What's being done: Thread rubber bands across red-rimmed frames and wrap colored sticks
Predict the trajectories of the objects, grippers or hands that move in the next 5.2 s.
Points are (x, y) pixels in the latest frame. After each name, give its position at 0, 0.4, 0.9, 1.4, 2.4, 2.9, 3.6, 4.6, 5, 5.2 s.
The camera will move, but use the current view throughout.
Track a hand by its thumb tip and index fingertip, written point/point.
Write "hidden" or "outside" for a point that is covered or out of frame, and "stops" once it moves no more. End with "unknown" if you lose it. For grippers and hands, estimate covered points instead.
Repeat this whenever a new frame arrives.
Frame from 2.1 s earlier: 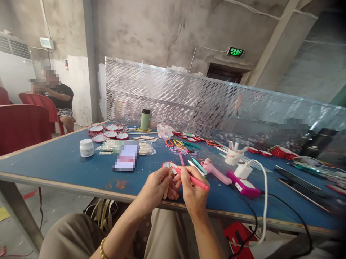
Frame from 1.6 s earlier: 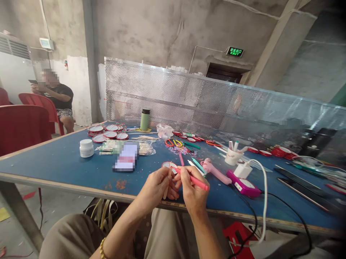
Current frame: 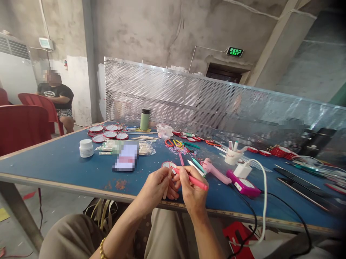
pink pen-shaped tool: (190, 178) (190, 178) (190, 178) (190, 178) (192, 180) (198, 175) (206, 176) (201, 176) stops
thin wooden stick: (167, 183) (167, 184) (167, 184) (167, 184) (172, 190) (172, 190) (178, 180) stops
left hand: (178, 173)/(173, 183) (177, 174)/(173, 183) (177, 173)/(173, 183) (177, 173)/(173, 183) (187, 186)/(176, 184) (182, 181)/(176, 184) (189, 170)/(183, 173) (189, 175)/(184, 175) stops
right hand: (182, 168)/(178, 176) (181, 168)/(177, 174) (181, 167)/(177, 174) (181, 167)/(177, 173) (186, 169)/(181, 175) (189, 165)/(181, 166) (199, 165)/(192, 166) (193, 165)/(186, 168) stops

